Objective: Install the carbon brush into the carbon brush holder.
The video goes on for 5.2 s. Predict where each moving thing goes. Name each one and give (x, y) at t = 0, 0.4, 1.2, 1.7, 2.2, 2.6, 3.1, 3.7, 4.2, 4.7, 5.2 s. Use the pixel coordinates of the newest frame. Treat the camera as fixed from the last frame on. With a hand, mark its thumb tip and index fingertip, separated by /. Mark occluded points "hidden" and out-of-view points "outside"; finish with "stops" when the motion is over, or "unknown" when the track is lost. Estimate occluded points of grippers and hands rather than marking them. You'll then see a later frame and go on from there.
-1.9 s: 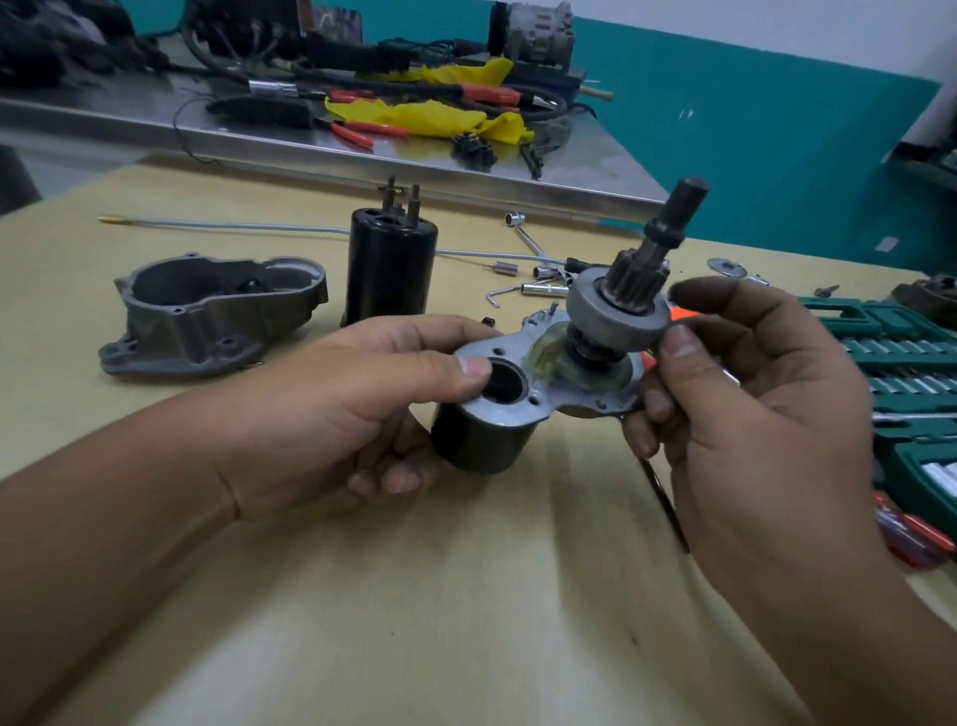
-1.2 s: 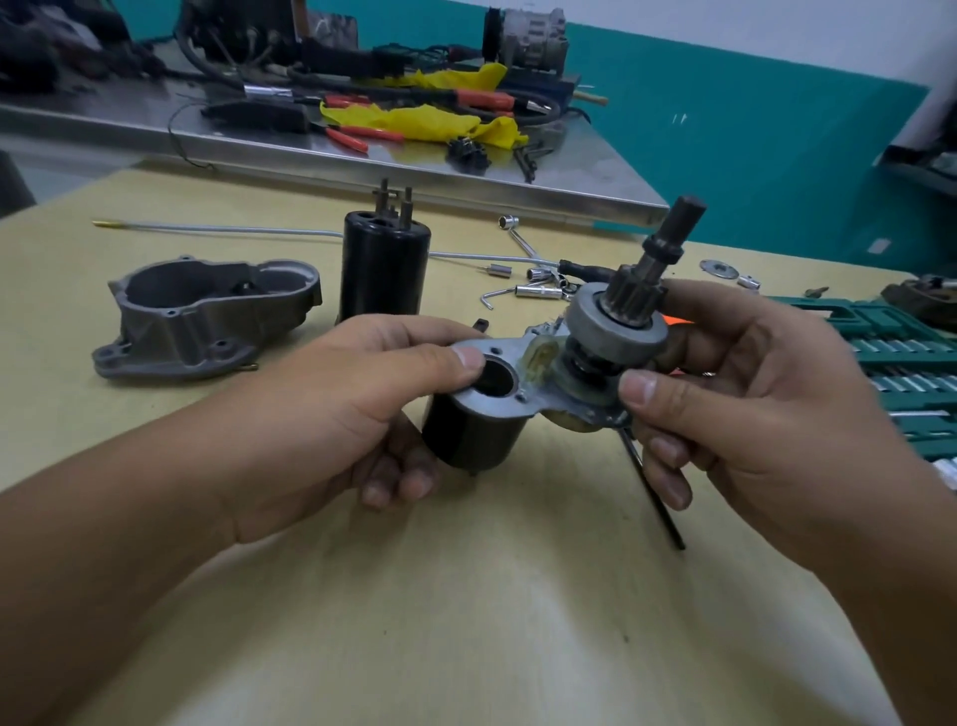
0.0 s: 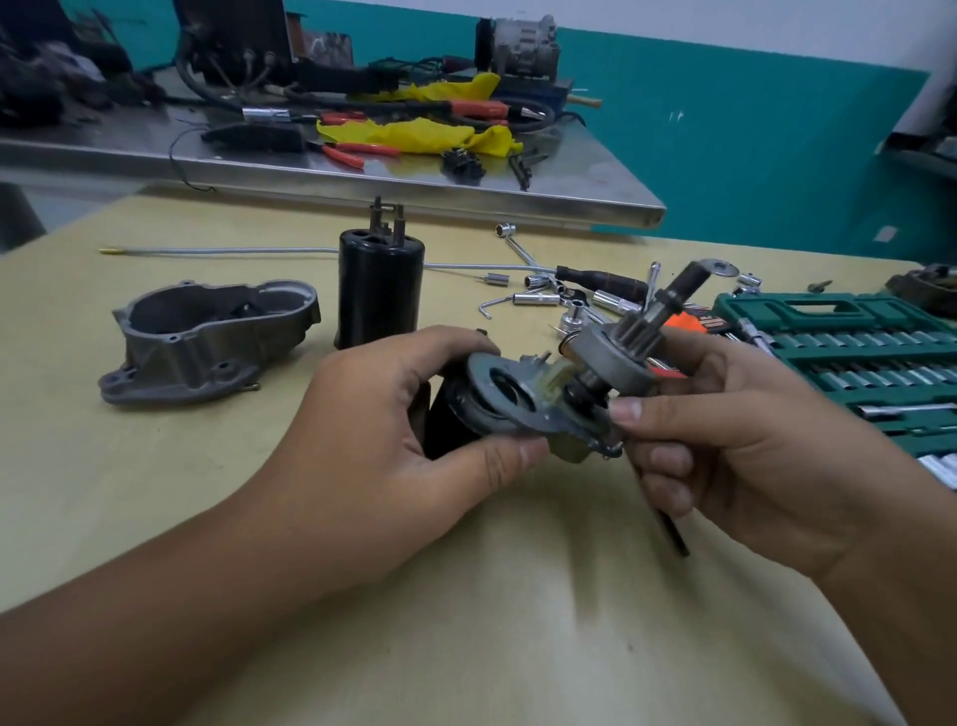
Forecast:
black cylindrical solenoid: (461, 418) (487, 417) (454, 434) (460, 432) (484, 434) (492, 459) (472, 444) hidden hidden hidden (479, 423)
pinion drive assembly with metal plate: (583, 389) (585, 395) (585, 400) (597, 379) (603, 374) (586, 393) (552, 405) (573, 425) (581, 408) (590, 452) (575, 451)
left hand: (546, 442)/(517, 372) (543, 477)/(524, 354) (502, 458)/(502, 345) (517, 457)/(514, 342) (508, 437)/(493, 381) (505, 423)/(495, 397) (515, 398)/(494, 386) (531, 386)/(546, 362) (558, 343)/(527, 332) (565, 349)/(533, 344) (503, 356)/(466, 377)
right hand: (616, 437)/(572, 364) (597, 436)/(583, 382) (591, 436)/(597, 377) (604, 416)/(610, 354) (605, 411)/(603, 323) (588, 430)/(578, 364) (601, 367)/(615, 348) (578, 366)/(570, 346) (593, 353)/(610, 324) (583, 390)/(592, 290) (550, 394)/(557, 354)

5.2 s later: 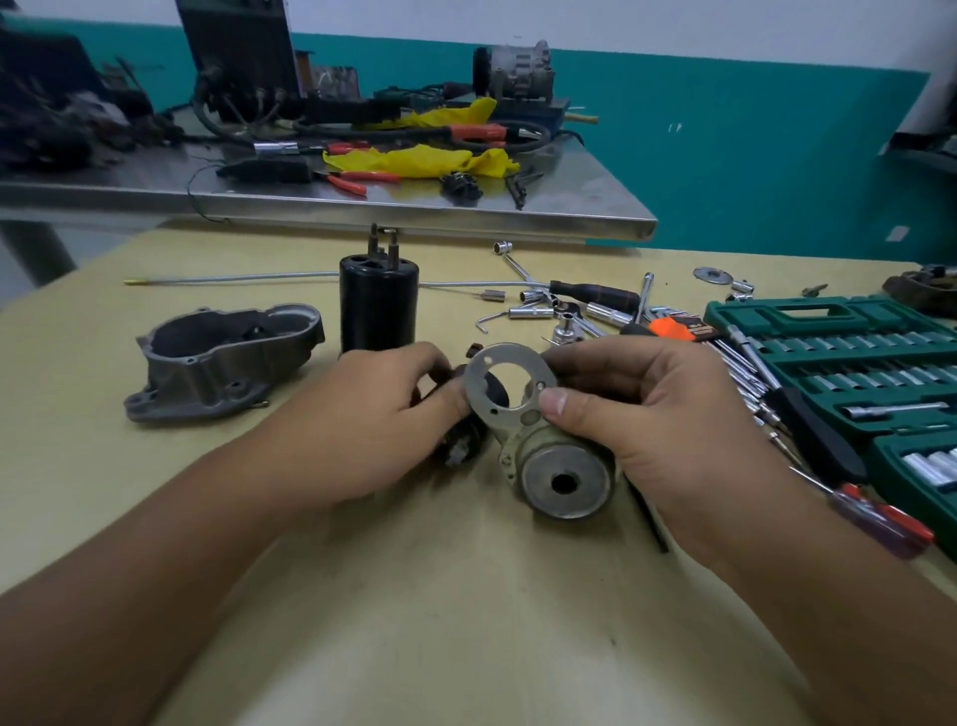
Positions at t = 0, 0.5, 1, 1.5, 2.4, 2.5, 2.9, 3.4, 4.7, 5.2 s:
black cylindrical solenoid: (464, 431) (486, 460) (486, 460) (486, 460) (478, 362) (487, 376) (487, 376) (485, 364) (441, 375) (428, 360)
pinion drive assembly with metal plate: (556, 455) (563, 463) (564, 467) (549, 469) (545, 449) (539, 460) (523, 473) (503, 471) stops
left hand: (488, 369)/(459, 390) (536, 385)/(536, 349) (537, 388)/(535, 401) (550, 388)/(527, 392) (492, 421)/(482, 352) (497, 434)/(498, 355) (499, 427)/(497, 334) (483, 431)/(465, 312) (463, 393)/(497, 349) (436, 424)/(471, 335)
right hand: (533, 403)/(536, 366) (529, 405)/(567, 363) (530, 415)/(535, 395) (532, 409)/(521, 399) (550, 389)/(538, 387) (548, 395)/(534, 394) (532, 417)/(542, 419) (529, 423)/(546, 441) (519, 399)/(517, 390) (519, 400)/(514, 391)

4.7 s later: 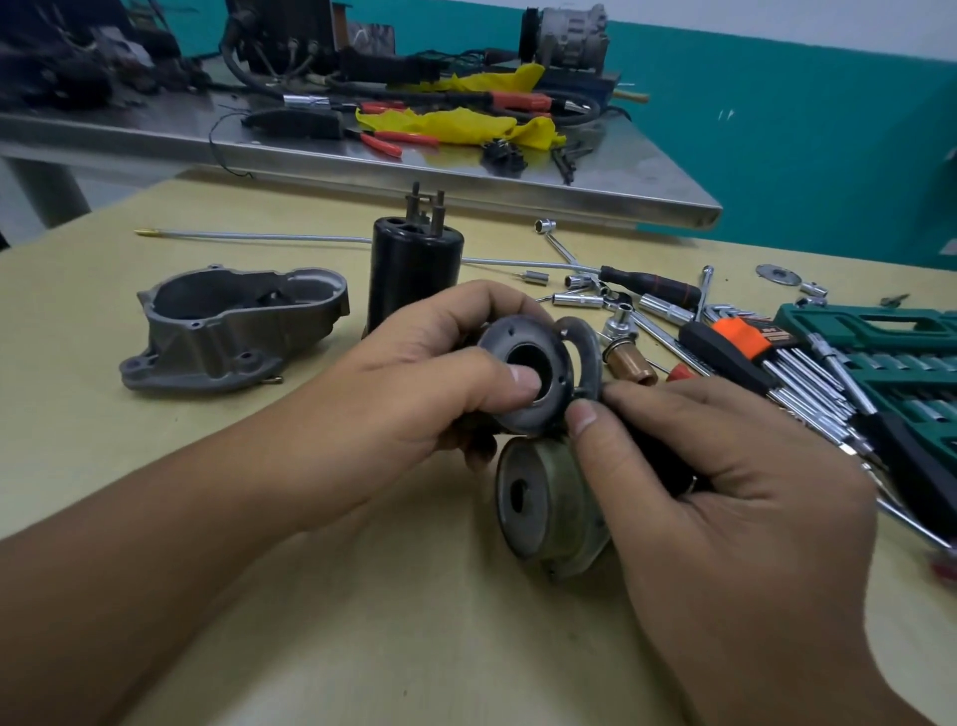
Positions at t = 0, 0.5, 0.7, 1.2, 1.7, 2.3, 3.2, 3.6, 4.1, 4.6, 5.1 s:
black cylindrical solenoid: (517, 374) (492, 351) (493, 352) (486, 353) (516, 357) (525, 361) (531, 365) (549, 374) (540, 374) stops
pinion drive assembly with metal plate: (556, 491) (557, 487) (556, 488) (559, 490) (557, 498) (556, 497) (582, 520) (605, 537) (608, 538) (609, 533) (613, 529)
left hand: (520, 392)/(568, 341) (488, 429)/(532, 321) (477, 458)/(533, 318) (515, 410)/(522, 310) (549, 411)/(528, 308) (596, 399)/(550, 310) (609, 408)/(600, 328) (661, 459)/(641, 322) (643, 476)/(626, 340) (646, 459)/(623, 333) (634, 450)/(614, 335)
right hand: (590, 406)/(586, 393) (589, 408)/(583, 394) (587, 406)/(581, 396) (589, 404)/(578, 393) (588, 417)/(568, 399) (590, 420)/(576, 424) (580, 413)/(572, 419) (590, 423)/(599, 435) (598, 419)/(598, 419) (607, 373)/(594, 423) (582, 422)/(592, 418)

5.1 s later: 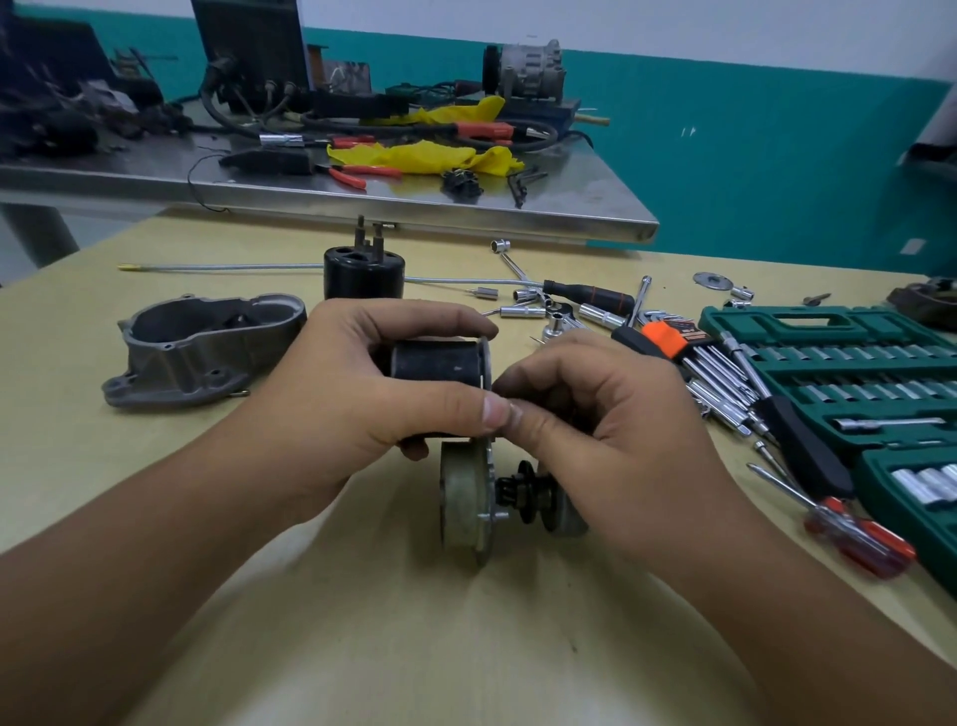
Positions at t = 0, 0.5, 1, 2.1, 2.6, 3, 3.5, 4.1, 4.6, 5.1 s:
black cylindrical solenoid: (437, 370) (432, 369) (437, 391) (449, 360) (459, 362) (459, 364) (443, 361) (420, 351) (264, 265) (303, 285)
pinion drive assembly with metal plate: (502, 493) (501, 490) (479, 490) (498, 485) (506, 486) (503, 493) (498, 487) (495, 475) (358, 380) (374, 405)
left hand: (500, 423)/(502, 337) (489, 414)/(493, 331) (493, 348)/(500, 327) (480, 436)/(481, 314) (510, 392)/(447, 310) (545, 426)/(449, 299) (522, 405)/(436, 310) (498, 390)/(412, 310) (334, 279)/(298, 234) (374, 320)/(285, 239)
right hand: (486, 411)/(490, 406) (483, 399)/(491, 404) (491, 409)/(477, 402) (513, 380)/(500, 399) (528, 383)/(515, 405) (528, 383)/(516, 409) (508, 397)/(495, 406) (578, 335)/(564, 347) (519, 434)/(536, 403) (461, 521)/(472, 499)

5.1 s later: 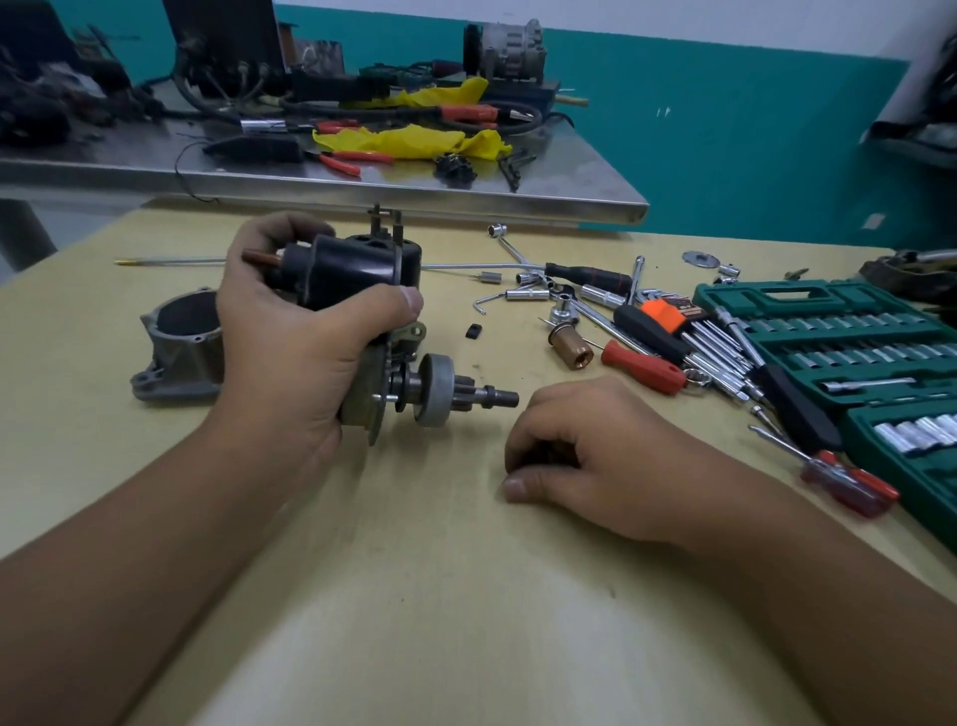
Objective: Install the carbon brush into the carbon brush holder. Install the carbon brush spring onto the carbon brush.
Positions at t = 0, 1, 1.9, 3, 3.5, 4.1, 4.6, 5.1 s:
black cylindrical solenoid: (344, 274) (364, 309) (483, 337) (467, 365) (445, 371) (440, 383) (389, 336) (389, 336)
pinion drive assembly with metal plate: (407, 388) (470, 373) (615, 321) (569, 364) stops
red-handled screwdriver: (643, 367) (643, 367) (643, 367) (643, 367) (647, 360) (690, 250) (407, 384) (458, 396)
left hand: (414, 305)/(323, 230) (450, 277)/(410, 288) (514, 364)/(472, 306) (511, 387)/(493, 333) (475, 397)/(451, 339) (490, 381)/(472, 342) (417, 271)/(438, 258) (451, 401)/(490, 360)
right hand: (497, 490)/(504, 470) (621, 281)/(557, 347) (623, 291)/(616, 292) (658, 259)/(661, 305) (626, 363)/(654, 374) (679, 210)/(651, 257) (433, 403)/(414, 393) (485, 387)/(496, 392)

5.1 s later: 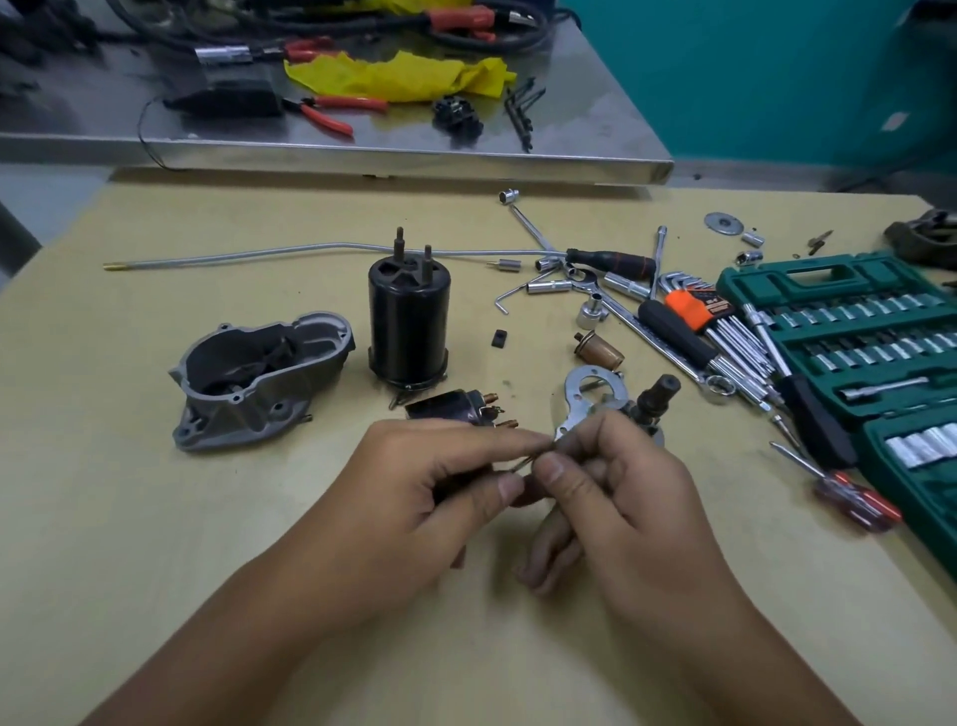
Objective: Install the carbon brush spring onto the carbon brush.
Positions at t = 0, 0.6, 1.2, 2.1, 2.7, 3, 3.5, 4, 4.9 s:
red-handled screwdriver: (513, 469) hidden hidden hidden hidden hidden (470, 498) (240, 518) (230, 517)
small screw: hidden hidden (504, 482) hidden hidden (483, 506) (484, 492) (471, 504) (451, 524)
left hand: (506, 471)/(544, 434) (470, 458)/(490, 433) (497, 483)/(499, 478) (495, 485)/(497, 487) (490, 502)/(487, 499) (487, 526)/(483, 513) (469, 502)/(467, 497) (450, 474)/(450, 464) (478, 445)/(430, 363)
right hand: (539, 458)/(556, 478) (483, 488)/(495, 489) (509, 480)/(508, 480) (509, 479)/(506, 482) (499, 490)/(496, 501) (492, 493)/(493, 512) (493, 479)/(477, 478) outside/(305, 687) (488, 528)/(501, 524)

